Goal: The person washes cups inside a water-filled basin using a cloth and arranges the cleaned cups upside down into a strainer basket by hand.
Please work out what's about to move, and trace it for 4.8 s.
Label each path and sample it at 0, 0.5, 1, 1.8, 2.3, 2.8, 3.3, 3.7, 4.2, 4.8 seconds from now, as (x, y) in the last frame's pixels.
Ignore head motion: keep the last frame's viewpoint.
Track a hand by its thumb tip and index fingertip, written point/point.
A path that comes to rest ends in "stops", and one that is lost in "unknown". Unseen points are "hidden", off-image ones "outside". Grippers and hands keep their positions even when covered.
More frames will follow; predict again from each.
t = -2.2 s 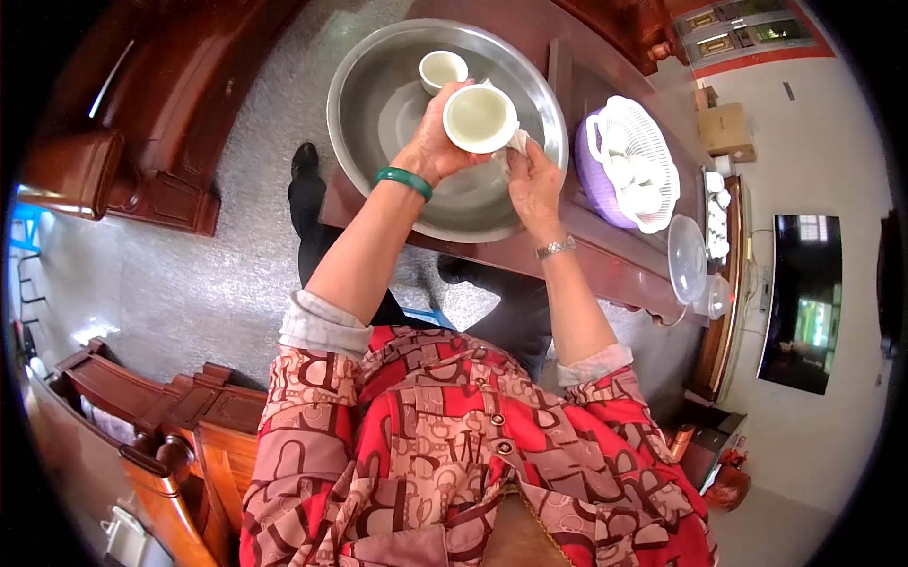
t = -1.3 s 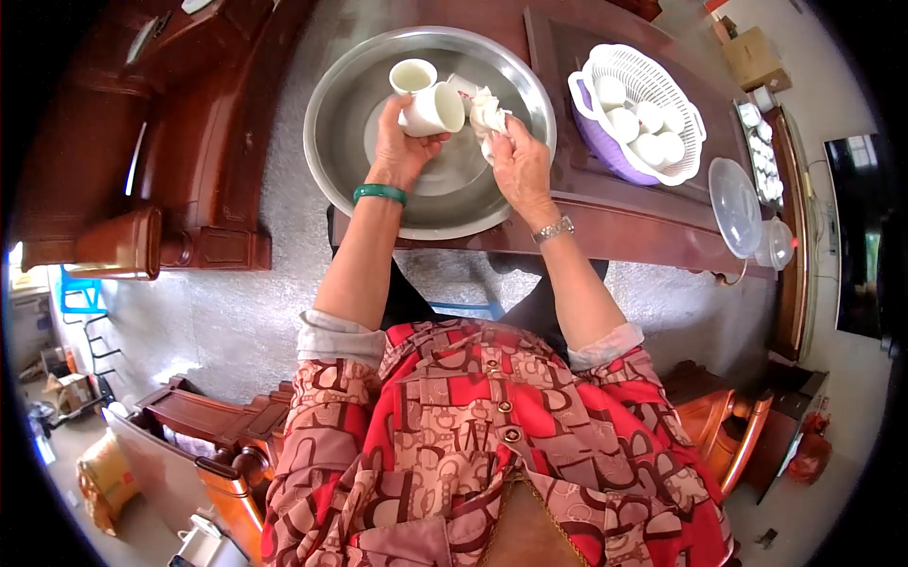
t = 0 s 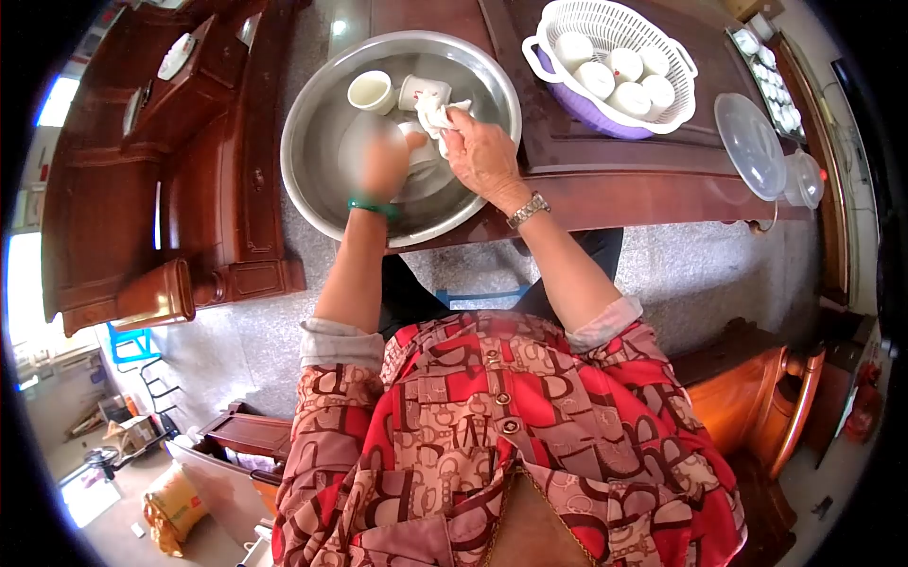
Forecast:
white ceramic teacup: (414, 143) (415, 141) (405, 138) (404, 147) (388, 133) (398, 137) (408, 135) (403, 121) (373, 123) (410, 147)
white washing cloth: (437, 115) (433, 119) (417, 103) (410, 96) (408, 104) (442, 119) (443, 120) (444, 118) (441, 119) (405, 118)
left hand: (417, 138)/(400, 136) (391, 107)/(407, 118) (380, 104)/(402, 105) (382, 108)/(415, 104) (355, 109)/(397, 100) (410, 124)/(402, 122) (427, 148)/(390, 124) (430, 137)/(400, 108) (411, 130)/(363, 95) (435, 160)/(407, 124)
right hand: (446, 131)/(450, 121) (427, 139)/(431, 125) (418, 125)/(421, 113) (414, 118)/(420, 108) (415, 119)/(419, 123) (447, 139)/(455, 132) (450, 138)/(452, 130) (450, 139)/(456, 131) (451, 140)/(453, 130) (422, 131)/(429, 133)

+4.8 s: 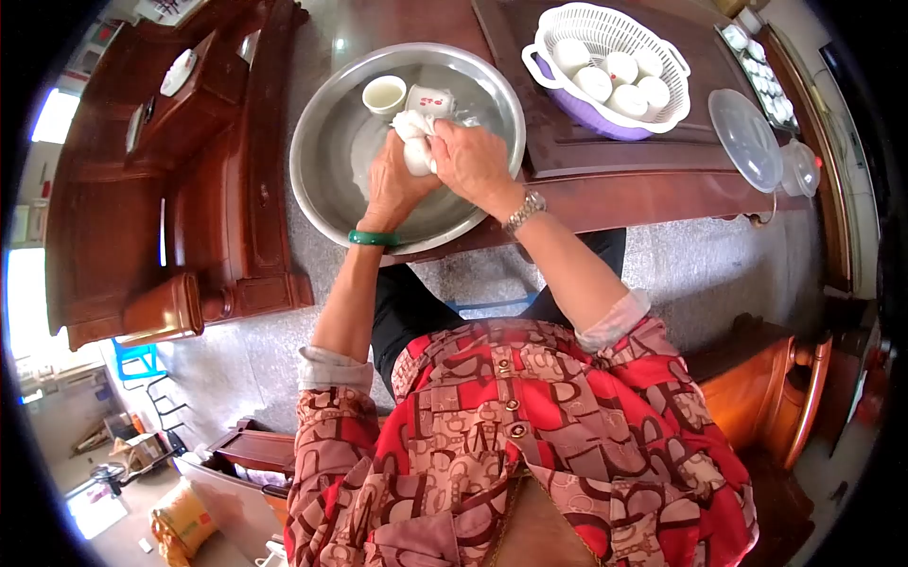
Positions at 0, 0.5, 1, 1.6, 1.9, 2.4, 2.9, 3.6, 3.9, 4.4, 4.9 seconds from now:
white ceramic teacup: (420, 155) (394, 133) (349, 118) (357, 127) (368, 129) (366, 108) outside (623, 32) (609, 36) (611, 41) (595, 45)
white washing cloth: (414, 126) (445, 133) (444, 134) (445, 134) (444, 133) (448, 132) (461, 127) hidden hidden hidden hidden
left hand: (445, 167)/(416, 133) (426, 145)/(385, 108) (384, 118)/(331, 97) (391, 127)/(341, 109) (402, 135)/(355, 110) (388, 98)/(356, 85) (607, 5)/outside (636, 53)/(615, 19) (624, 53)/(603, 29) (623, 55)/(609, 32) (608, 40)/(581, 42)
right hand: (431, 139)/(438, 140) (460, 142)/(465, 143) (459, 148)/(462, 143) (460, 148)/(461, 141) (459, 148)/(460, 143) (466, 151)/(464, 145) (464, 155)/(469, 143) (473, 171)/(488, 178) (468, 175)/(482, 178) (466, 169)/(479, 174) (470, 163)/(482, 175)

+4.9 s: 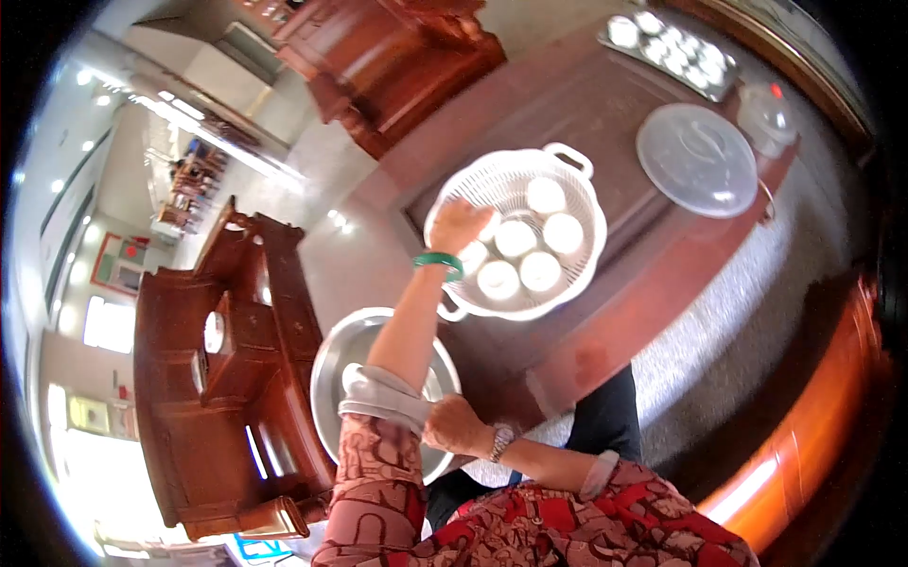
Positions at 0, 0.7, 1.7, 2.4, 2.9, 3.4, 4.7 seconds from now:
white ceramic teacup: (354, 395) (354, 395) (354, 395) (354, 395) (354, 395) (353, 419) (345, 409)
white washing cloth: hidden (404, 402) (396, 411) (395, 415) (394, 418) (398, 415) (399, 410)
left hand: (490, 211)/(474, 226) (406, 322)/(389, 302) (394, 454)/(384, 448) (392, 457)/(384, 452) (396, 456)/(385, 450) (373, 426)/(357, 415) (322, 411)/(344, 396)
right hand: (419, 425)/(434, 428) (408, 418)/(410, 408) stops

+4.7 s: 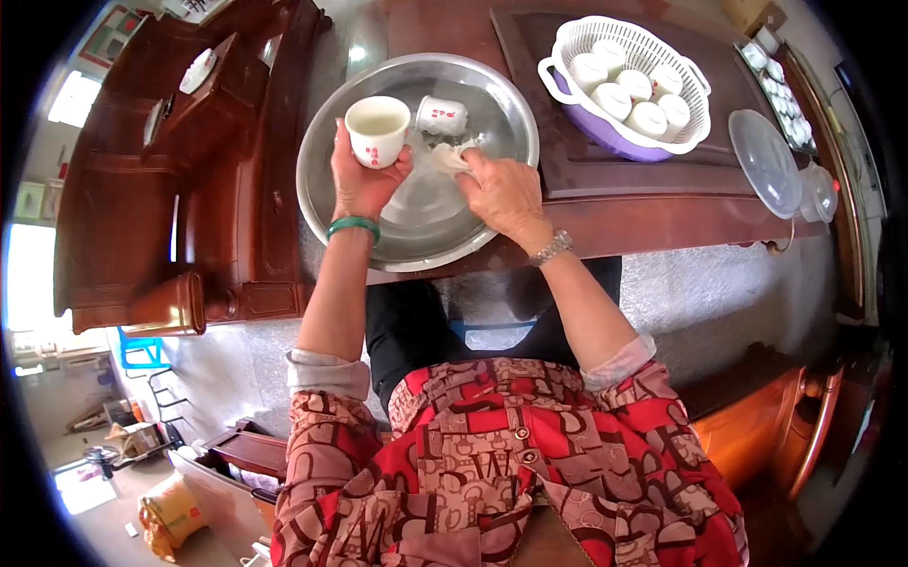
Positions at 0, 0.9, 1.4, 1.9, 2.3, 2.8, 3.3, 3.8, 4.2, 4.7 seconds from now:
white ceramic teacup: (377, 130) (420, 141) (403, 143) (424, 149) (436, 151) (438, 150) (450, 156) (458, 157) (451, 165) (440, 148)
white washing cloth: (453, 157) (454, 163) (415, 126) (413, 159) (411, 180) (429, 177) hidden hidden hidden hidden
left hand: (346, 120)/(386, 113) (368, 119)/(401, 113) (358, 132)/(385, 117) (422, 152)/(419, 138) (389, 139)/(412, 137) (393, 139)/(412, 140) (411, 138)/(431, 146) (431, 135)/(445, 151) (428, 151)/(440, 140) (404, 143)/(431, 115)
right hand: (462, 179)/(467, 165) (457, 178)/(464, 160) (424, 134)/(422, 125) (409, 168)/(417, 158) (412, 192)/(404, 167) (421, 163)/(423, 171) (440, 168)/(441, 172) (453, 171)/(459, 169) (444, 186)/(450, 185) (436, 157)/(431, 160)

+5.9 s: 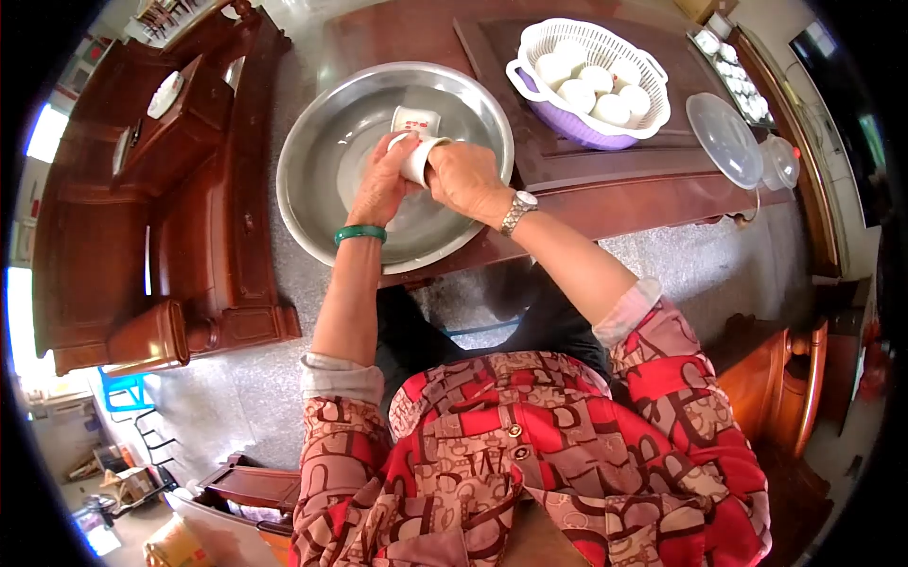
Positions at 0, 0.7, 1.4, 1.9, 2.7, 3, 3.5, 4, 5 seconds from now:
white ceramic teacup: (421, 160) (371, 154) (389, 151) (388, 148) hidden hidden hidden (414, 147) (360, 153)
left hand: (409, 134)/(420, 129) (343, 125)/(387, 120) (350, 124)/(387, 120) (356, 127)/(387, 123) (392, 129)/(404, 132) (390, 137)/(408, 125) (396, 138)/(412, 130) (374, 127)/(412, 120) (326, 136)/(360, 126)
right hand: (435, 167)/(432, 167) (460, 161)/(458, 140) (458, 164)/(454, 145) (461, 163)/(452, 145) (395, 170)/(385, 162) (412, 161)/(422, 152) (423, 157)/(427, 148) (414, 149)/(420, 150) (456, 147)/(453, 134)

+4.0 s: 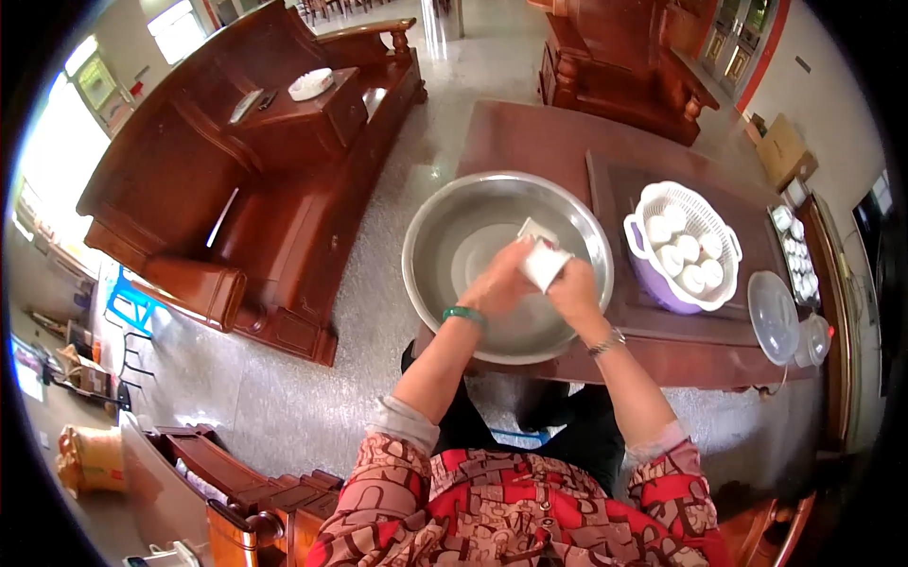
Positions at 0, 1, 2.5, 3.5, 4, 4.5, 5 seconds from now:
white ceramic teacup: (546, 265) (496, 248) hidden (506, 210) (492, 216) (492, 232) (482, 225)
left hand: (525, 236)/(551, 242) (474, 220)/(507, 226) (525, 286)/(513, 249) (520, 210)/(502, 194) (490, 193)/(495, 199) (475, 203)/(501, 212) (461, 205)/(496, 210)
right hand: (542, 266)/(544, 267) (573, 277)/(573, 265) (568, 287)/(565, 279) (564, 288)/(565, 277) (565, 290)/(566, 281) (563, 288)/(562, 275) (565, 288)/(565, 284)

